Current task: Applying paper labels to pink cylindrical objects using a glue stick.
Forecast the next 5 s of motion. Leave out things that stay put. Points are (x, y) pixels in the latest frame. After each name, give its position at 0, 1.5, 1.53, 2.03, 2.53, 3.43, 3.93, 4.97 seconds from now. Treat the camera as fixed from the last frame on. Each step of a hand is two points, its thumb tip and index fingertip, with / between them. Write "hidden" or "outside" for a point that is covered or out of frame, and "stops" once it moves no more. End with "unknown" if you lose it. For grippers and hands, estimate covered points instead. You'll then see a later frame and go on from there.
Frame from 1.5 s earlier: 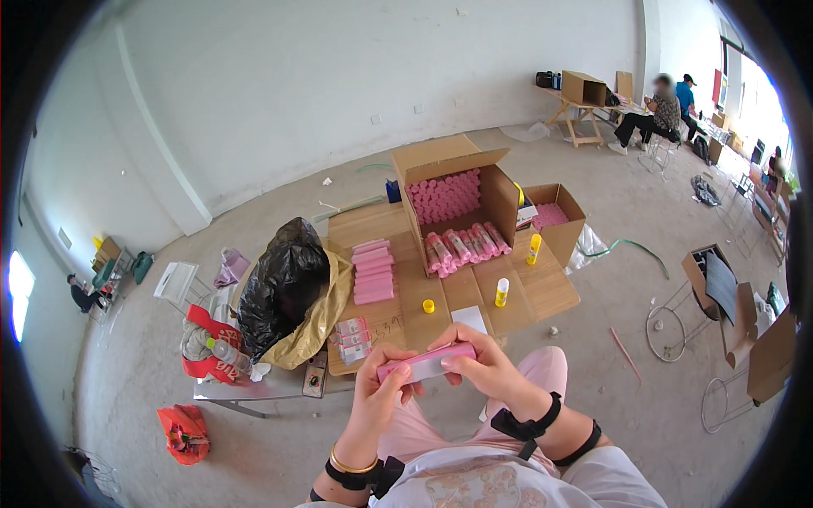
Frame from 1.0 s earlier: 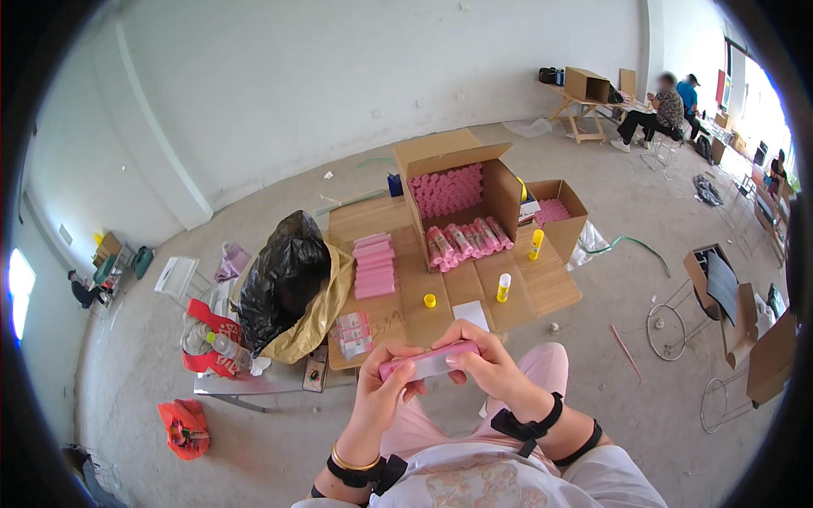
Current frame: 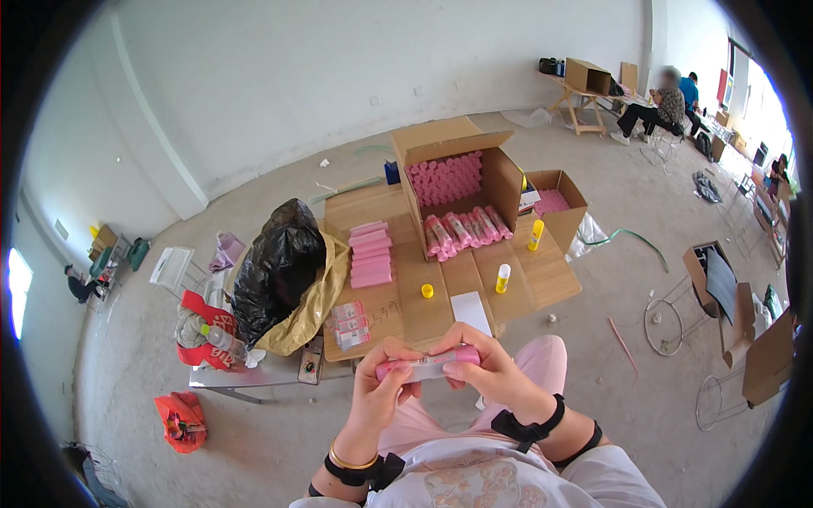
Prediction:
pink roll with printed label: (428, 364) (441, 373) (441, 373) (440, 370) (427, 368) (423, 325) (421, 320) (419, 344)
left hand: (407, 362)/(415, 359) (433, 388)/(433, 376) (433, 388)/(433, 376) (434, 384)/(431, 374) (420, 374)/(412, 364) (413, 327)/(428, 326) (407, 310)/(434, 321) (400, 335)/(431, 331)
right hand: (446, 366)/(437, 353) (465, 389)/(455, 370) (464, 389)/(456, 370) (462, 384)/(455, 368) (453, 377)/(449, 358) (434, 346)/(448, 342) (497, 294)/(508, 283) (485, 295)/(484, 282)

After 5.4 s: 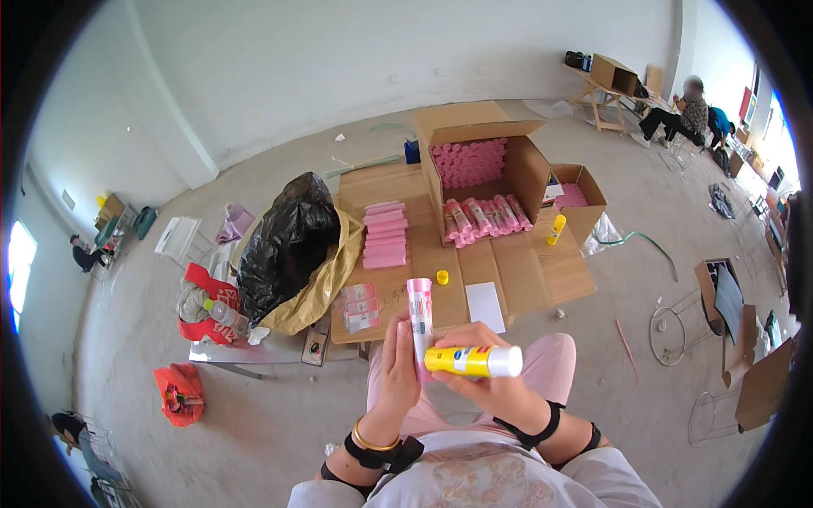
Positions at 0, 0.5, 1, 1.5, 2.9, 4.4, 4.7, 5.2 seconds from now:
pink roll with printed label: (422, 329) (425, 329) (434, 337) (441, 339) (512, 306) (522, 212) (511, 212) (518, 211)
yellow glue stick with white end: (473, 361) (486, 350) (484, 341) (511, 253) (515, 267) stops
left hand: (393, 326)/(414, 311) (394, 323)/(418, 310) (408, 327)/(434, 318) (420, 326)/(451, 320) (432, 324)/(446, 322) (390, 305)/(392, 303) (398, 301)/(397, 297) (386, 271)/(384, 258)
right hand: (439, 374)/(446, 345) (452, 372)/(457, 340) (450, 349)/(456, 319) (485, 269)/(485, 258) (508, 323)/(512, 301) (515, 210)/(526, 212) (503, 212)/(509, 208) (483, 233)/(483, 229)

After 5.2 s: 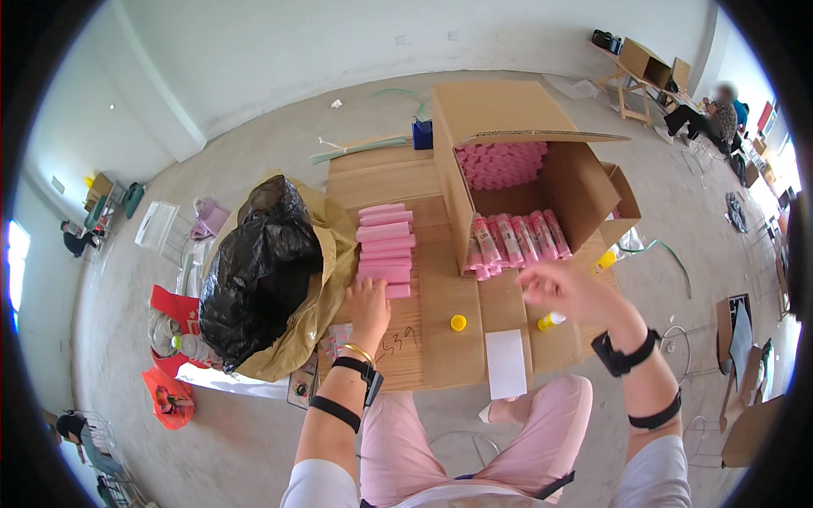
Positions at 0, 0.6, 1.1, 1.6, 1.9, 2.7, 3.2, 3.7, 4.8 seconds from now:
pink roll: (387, 291) (467, 394) (488, 471) (493, 494) (489, 488) (464, 432) (461, 425) (467, 427) (470, 433)
smartphone: (301, 385) (301, 385) (301, 385) (301, 385) (301, 385) (306, 375) (310, 370) (293, 450) (294, 396)
left hand: (386, 298)/(384, 282) (461, 396)/(448, 376) (471, 450)/(454, 441) (470, 463)/(469, 462) (461, 461)/(467, 458) (322, 385)/(295, 373) (323, 381)/(294, 367) (272, 454)/(312, 428) (311, 392)/(294, 392)
right hand: (529, 297)/(527, 285) (473, 383)/(474, 376) (493, 439)/(499, 439) (523, 448)/(519, 453) (521, 440)/(512, 447) (497, 401)/(495, 415) (493, 395)/(492, 411) (497, 397)/(497, 413) (498, 405)/(496, 417)

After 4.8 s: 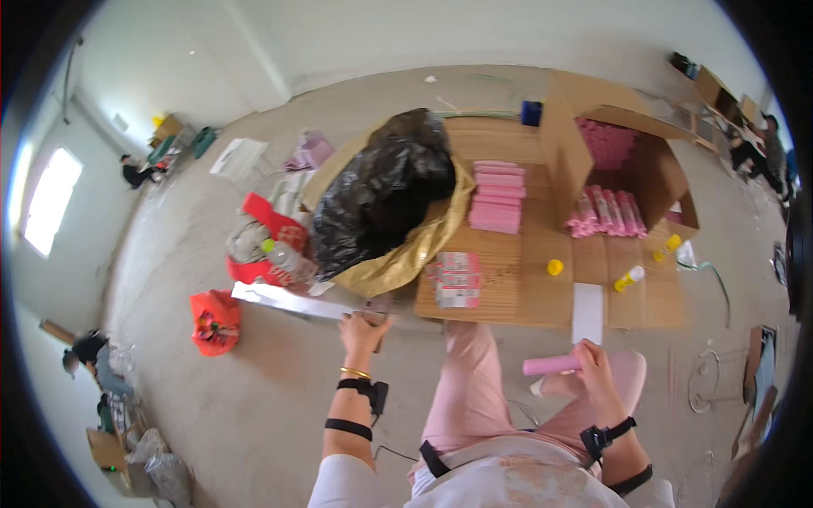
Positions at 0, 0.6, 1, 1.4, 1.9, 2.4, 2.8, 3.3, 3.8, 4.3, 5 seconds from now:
pink roll: (554, 364) (609, 343) (628, 344) (632, 354) (634, 356) (617, 329) (592, 343) (560, 367) (549, 373) (555, 377) (563, 386)
white-backed paper label: (587, 314) (587, 314) (587, 314) (587, 314) (590, 307) (660, 322) (625, 335) (586, 368) (571, 388) (582, 401) (591, 423)
left hand: (389, 324)/(369, 322) (414, 342)/(399, 334) (554, 340)/(549, 345) (564, 326)/(558, 334) (565, 306)/(561, 306) (608, 345)/(615, 326) (584, 353)/(587, 341) (548, 368)/(555, 359) (537, 375)/(542, 368) (550, 377)/(550, 358) (540, 384)/(541, 376)
right hand: (577, 345)/(573, 358) (632, 338)/(624, 342) (650, 345)/(643, 351) (651, 356)/(645, 362) (653, 358)/(647, 363) (646, 329)/(634, 333) (617, 349)/(618, 344) (583, 385)/(591, 368) (587, 393)/(592, 363) (585, 395)/(591, 363) (582, 394)/(581, 377)

